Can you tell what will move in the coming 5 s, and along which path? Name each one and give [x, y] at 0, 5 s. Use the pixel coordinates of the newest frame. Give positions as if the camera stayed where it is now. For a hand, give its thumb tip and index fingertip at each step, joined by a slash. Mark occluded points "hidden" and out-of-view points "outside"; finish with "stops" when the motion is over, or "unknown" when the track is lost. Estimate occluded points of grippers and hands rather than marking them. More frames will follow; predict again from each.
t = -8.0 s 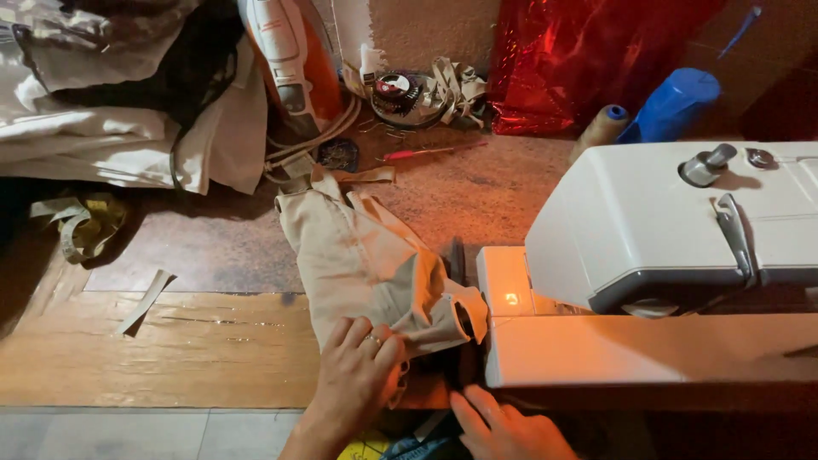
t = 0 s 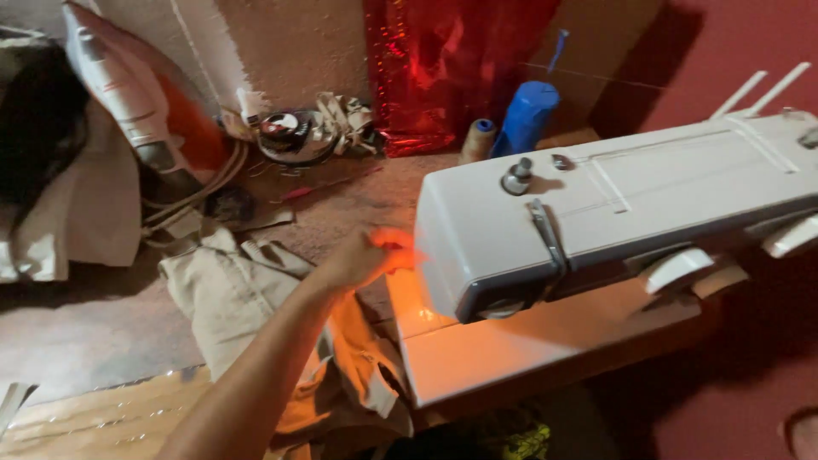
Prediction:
beige garment: [262, 319] [236, 369]
left hand: [420, 259]/[425, 259] outside

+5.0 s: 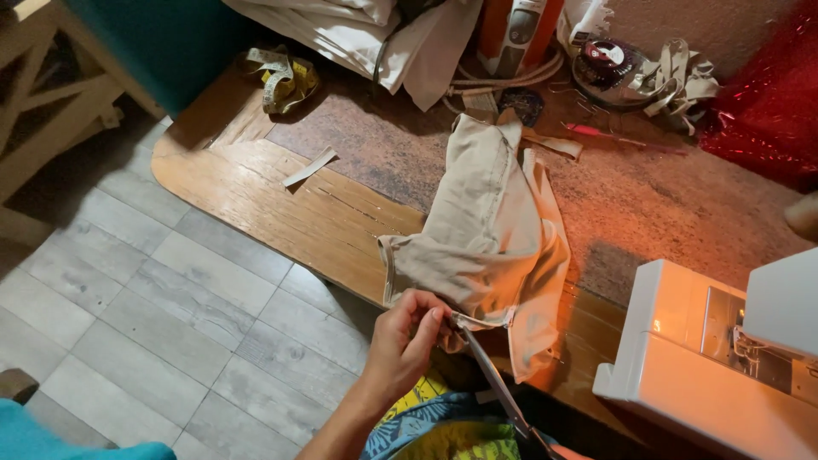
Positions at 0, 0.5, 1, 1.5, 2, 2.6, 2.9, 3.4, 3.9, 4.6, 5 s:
beige garment: [486, 243] [485, 240] [488, 244] [489, 241] [491, 241] [489, 241] [486, 243] [484, 231] [483, 234] [482, 234] [438, 227]
black-handled scissors: hidden hidden [505, 404] [502, 419] [622, 263] [612, 210] [608, 211] [608, 229] stops
left hand: [440, 308]/[446, 315] [441, 306]/[440, 314] [446, 309]/[444, 318] [431, 305]/[429, 314] [227, 357]/[239, 331] [393, 294]/[392, 287] [392, 302]/[388, 302] [394, 314]/[405, 299] [409, 307]/[408, 301] [403, 305]/[404, 302] [401, 309]/[395, 308]

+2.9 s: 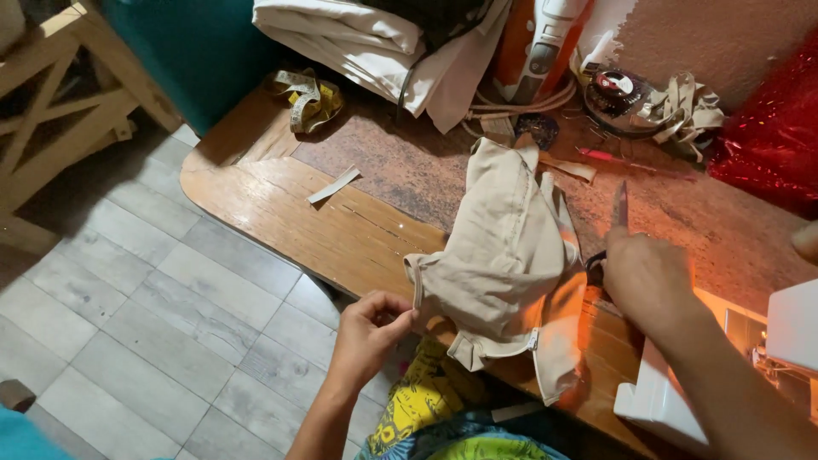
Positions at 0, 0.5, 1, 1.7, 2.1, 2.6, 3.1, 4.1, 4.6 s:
beige garment: [507, 258] [508, 247] [507, 250] [507, 250] [465, 242] [507, 248] [504, 250] [510, 257] [500, 286]
left hand: [415, 314]/[411, 315] [420, 325]/[429, 312] [436, 319]/[435, 313] [432, 317]/[434, 314] [430, 321]/[424, 319] [431, 326]/[428, 328] [340, 322]/[335, 332] [487, 292]/[493, 274] [497, 281]/[483, 245]
right hand: [630, 261]/[627, 255] [427, 343]/[433, 313] [448, 320]/[443, 314] [445, 321]/[438, 313] [445, 318]/[441, 306] [433, 327]/[431, 314] [438, 327]/[433, 310] [515, 246]/[521, 214] [486, 257]/[495, 252]

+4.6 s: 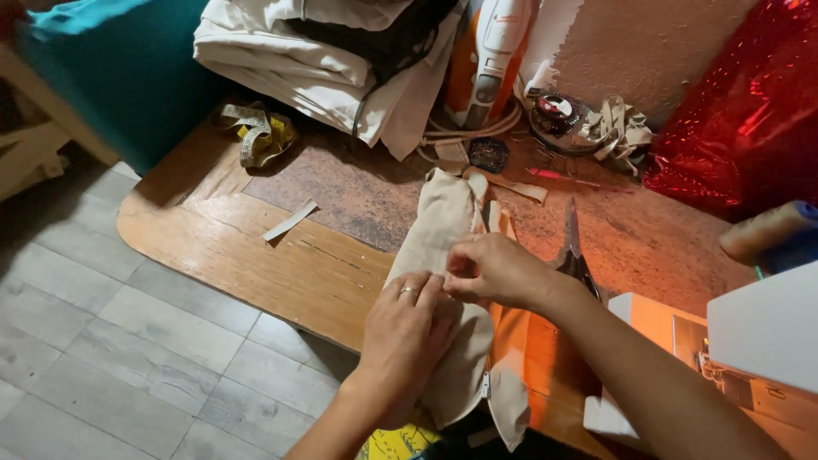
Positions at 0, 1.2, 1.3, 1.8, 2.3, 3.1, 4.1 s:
beige garment: [463, 313] [446, 300] [432, 300] [446, 298] [458, 299] [450, 287] [440, 288]
left hand: [459, 311]/[442, 276] [466, 354]/[409, 279] [464, 352]/[410, 278] [465, 352]/[408, 277] [455, 292]/[448, 248] [450, 313]/[438, 239] [447, 313]/[436, 239]
right hand: [446, 286]/[455, 280] [448, 278]/[455, 287] [435, 312]/[443, 313] [445, 282]/[453, 292] [459, 270]/[459, 270] [467, 261]/[476, 257] [452, 285]/[463, 271]

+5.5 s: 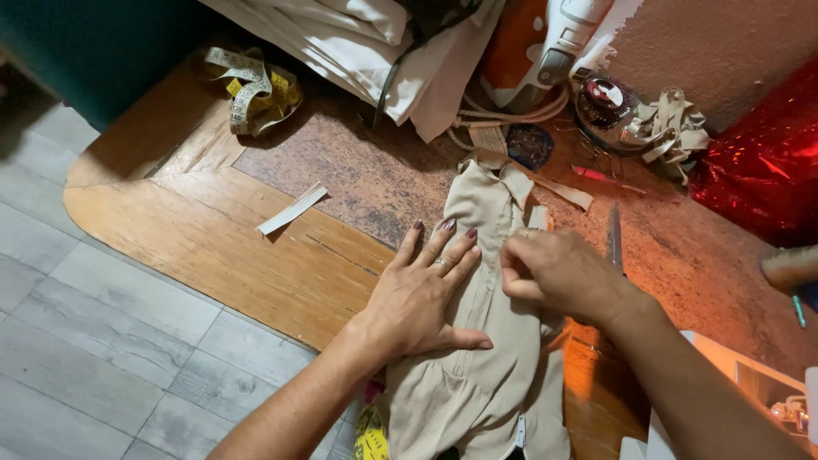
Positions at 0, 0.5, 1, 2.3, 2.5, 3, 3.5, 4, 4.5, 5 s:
right hand: [506, 283]/[516, 271] [493, 284]/[504, 274] [483, 298]/[497, 286] [498, 290]/[506, 277] [487, 291]/[499, 279] [495, 278]/[510, 269] [508, 258]/[523, 248] [485, 278]/[499, 269] [490, 274]/[506, 262] [498, 274]/[511, 264]

